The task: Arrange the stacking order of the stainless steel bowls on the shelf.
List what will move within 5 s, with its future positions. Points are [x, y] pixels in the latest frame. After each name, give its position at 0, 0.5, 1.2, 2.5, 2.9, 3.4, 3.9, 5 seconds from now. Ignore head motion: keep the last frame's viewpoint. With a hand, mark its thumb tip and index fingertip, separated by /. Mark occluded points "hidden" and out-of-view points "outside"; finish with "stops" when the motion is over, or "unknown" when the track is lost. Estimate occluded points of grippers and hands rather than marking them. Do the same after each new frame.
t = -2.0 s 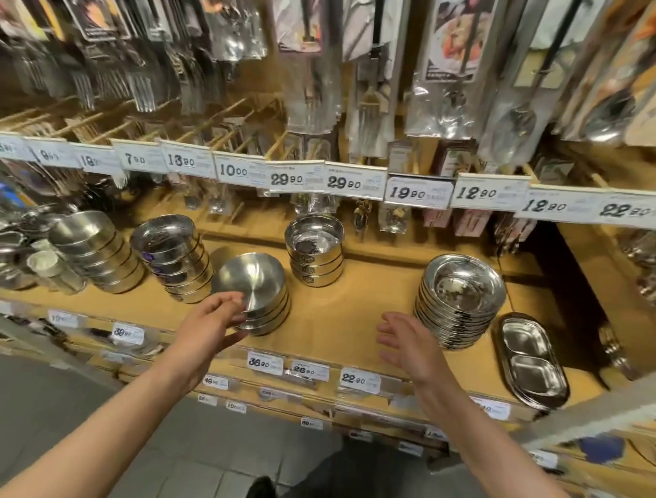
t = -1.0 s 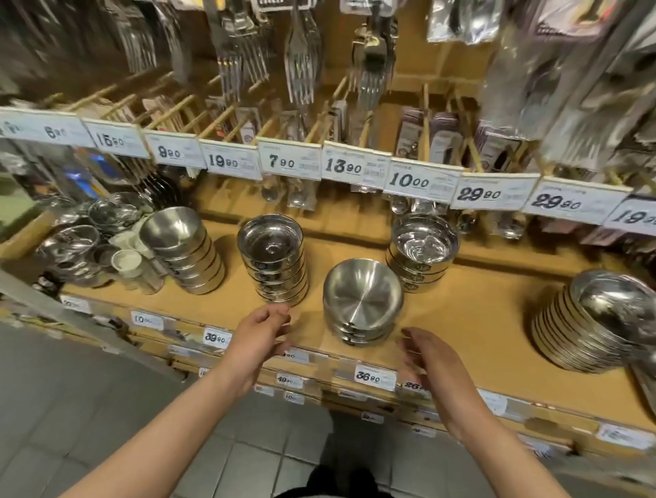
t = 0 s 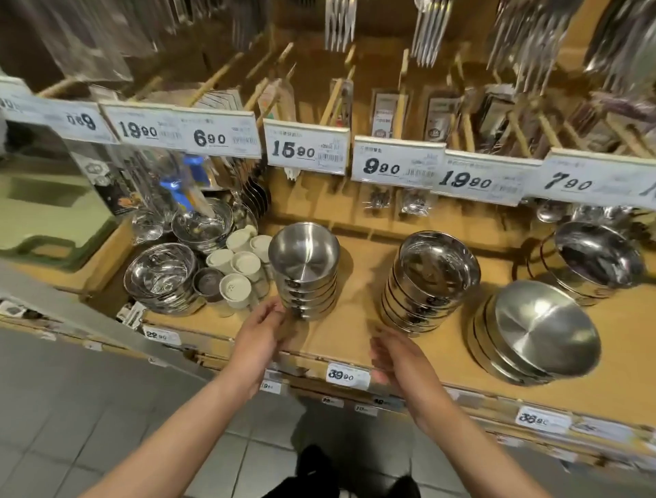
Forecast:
tall stack of small brushed steel bowls: [305, 268] [305, 268] [323, 269] [534, 468] outside outside outside outside
left hand: [280, 307]/[289, 296] [275, 275]/[296, 262] [290, 256]/[313, 260] [477, 424]/[491, 419] outside outside outside [616, 382]/[629, 387]
right hand: [380, 333]/[369, 324] [342, 265]/[338, 259] [357, 260]/[338, 259] [635, 492]/[557, 447] outside outside outside outside

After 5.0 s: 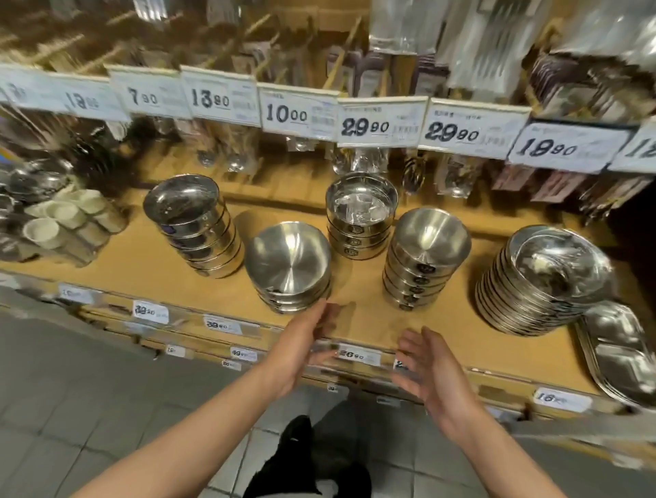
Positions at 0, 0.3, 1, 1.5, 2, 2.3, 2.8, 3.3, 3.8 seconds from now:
short stack of polished steel bowls: [361, 215] [361, 215] [361, 215] [361, 215] [360, 210] [353, 208] [347, 204] stops
left hand: [323, 299]/[343, 306] [220, 289]/[247, 296] [280, 177]/[290, 183] [324, 185]/[330, 193] [334, 181]/[339, 198] [326, 181]/[332, 197] [317, 178]/[324, 194] [312, 198]/[319, 205] [313, 199]/[325, 198]
right hand: [421, 329]/[397, 331] [352, 301]/[339, 300] [358, 239]/[364, 240] [355, 234]/[378, 226] [347, 220]/[389, 216] [348, 217]/[386, 214] [345, 213]/[373, 203] [343, 223]/[367, 207] [346, 217]/[373, 203]

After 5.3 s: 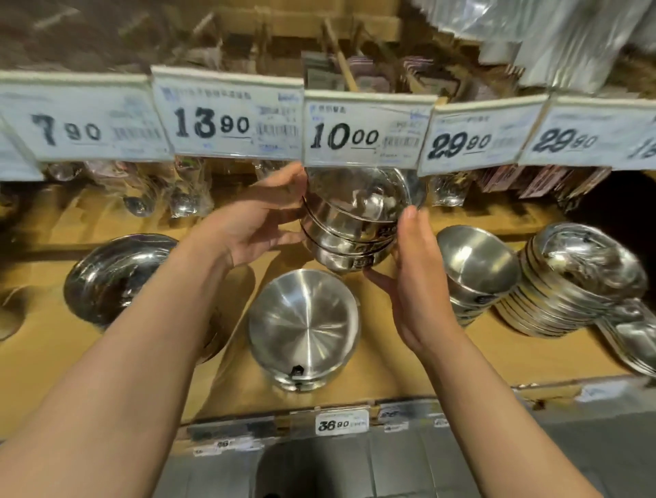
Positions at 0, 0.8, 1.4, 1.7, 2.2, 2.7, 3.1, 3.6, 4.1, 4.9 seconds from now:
short stack of polished steel bowls: [355, 216] [362, 352] outside outside [27, 324] [29, 322] [30, 322] [26, 325] [12, 327] [35, 322]
left hand: [308, 187]/[323, 176] [278, 360]/[277, 277] outside outside outside/[5, 300] outside outside outside outside outside/[11, 322]
right hand: [405, 205]/[404, 200] [491, 378]/[435, 290] outside outside/[10, 341] [31, 351]/[93, 313] [47, 360]/[95, 305] [46, 365]/[70, 312] [33, 371]/[61, 313] [16, 367]/[62, 312] [31, 377]/[60, 333]

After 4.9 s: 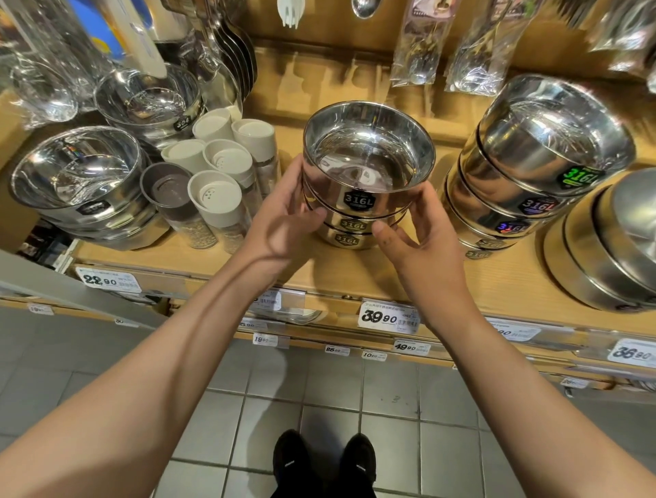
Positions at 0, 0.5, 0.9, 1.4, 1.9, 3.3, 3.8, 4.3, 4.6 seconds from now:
short stack of polished steel bowls: [366, 173] [360, 168] [349, 168] stops
short stack of wide brushed steel bowls: [607, 242] [607, 242] [607, 242] [607, 242] [607, 242] outside [653, 207] [608, 144] [621, 135]
left hand: [330, 220]/[329, 171] [325, 212]/[325, 169] [329, 235]/[314, 182] [474, 304]/[444, 243] outside [618, 226]/[628, 218] [581, 209]/[590, 209] [549, 172]/[520, 171] [593, 215]/[550, 192]
right hand: [373, 228]/[395, 189] [370, 225]/[386, 186] [373, 250]/[415, 202] outside outside outside outside [644, 147]/[618, 152] [619, 154]/[604, 158]

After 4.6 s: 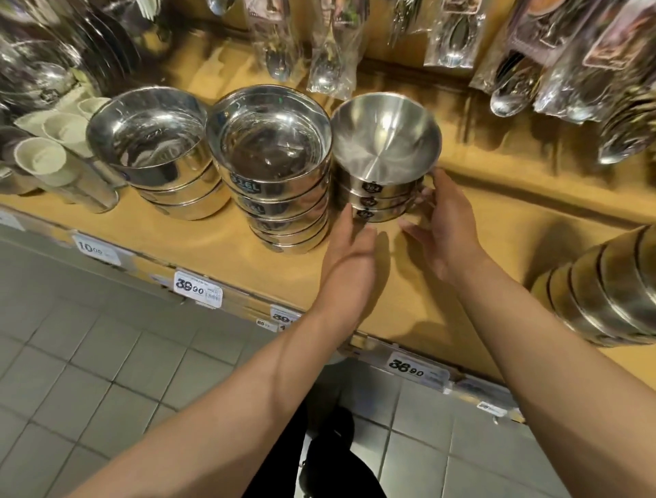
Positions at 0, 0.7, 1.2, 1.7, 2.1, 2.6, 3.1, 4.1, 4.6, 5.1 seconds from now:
short stack of wide brushed steel bowls: [384, 154] [380, 152] [380, 152] [380, 152] [380, 152] [380, 152] [350, 160] [298, 167] [306, 167] [313, 167]
tall stack of polished steel bowls: [274, 164] [276, 169] [304, 194] [447, 218] [466, 215] [475, 218] stops
left hand: [372, 228]/[356, 201] [222, 180]/[255, 184] [251, 203]/[291, 202] [381, 224]/[399, 234] [391, 228]/[414, 223] [313, 151]/[310, 145] [344, 148]/[350, 144] [257, 157]/[271, 154] unknown
right hand: [429, 174]/[412, 176] [326, 190]/[334, 181] [355, 211]/[343, 198] [489, 240]/[452, 238] [512, 251]/[481, 238] [365, 250]/[369, 231] [341, 201]/[394, 190] [341, 189]/[329, 175] unknown

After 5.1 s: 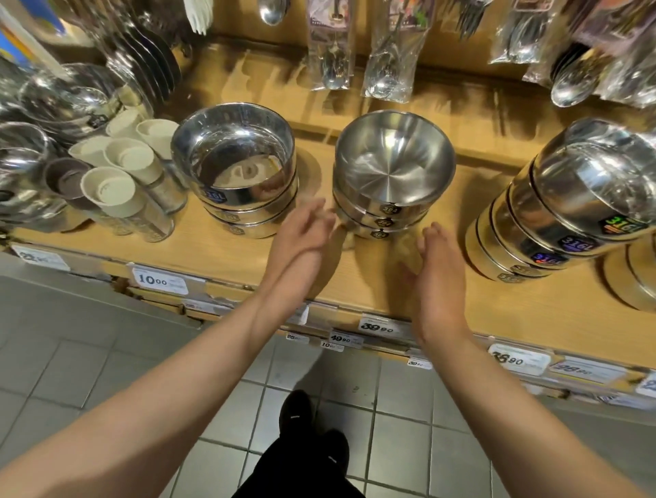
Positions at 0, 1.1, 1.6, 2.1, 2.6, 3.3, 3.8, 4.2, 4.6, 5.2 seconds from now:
tall stack of small brushed steel bowls: [632, 272] [632, 272] [632, 272] [632, 272] [632, 272] [632, 272] [632, 272] [632, 272] [632, 272] [655, 224]
short stack of polished steel bowls: [238, 167] [248, 135] [232, 137] stops
short stack of wide brushed steel bowls: [392, 173] [392, 173] [392, 173] [391, 164] [370, 154] [367, 160] stops
tall stack of polished steel bowls: [564, 201] [564, 201] [564, 201] [564, 201] [564, 201] [564, 201] [571, 193] [568, 166] [575, 172] [575, 172]
left hand: [330, 213]/[328, 198] [215, 197]/[208, 158] [276, 221]/[269, 199] [340, 174]/[348, 153] [319, 166]/[325, 146] [377, 256]/[387, 254] [511, 243]/[509, 195] [506, 219]/[506, 177] [521, 236]/[472, 187] outside
right hand: [429, 228]/[426, 212] [271, 154]/[263, 136] [389, 239]/[375, 234] [434, 173]/[421, 155] [416, 164]/[407, 145] [502, 286]/[488, 279] [591, 231]/[569, 218] [594, 201]/[561, 188] [614, 235]/[589, 225] outside

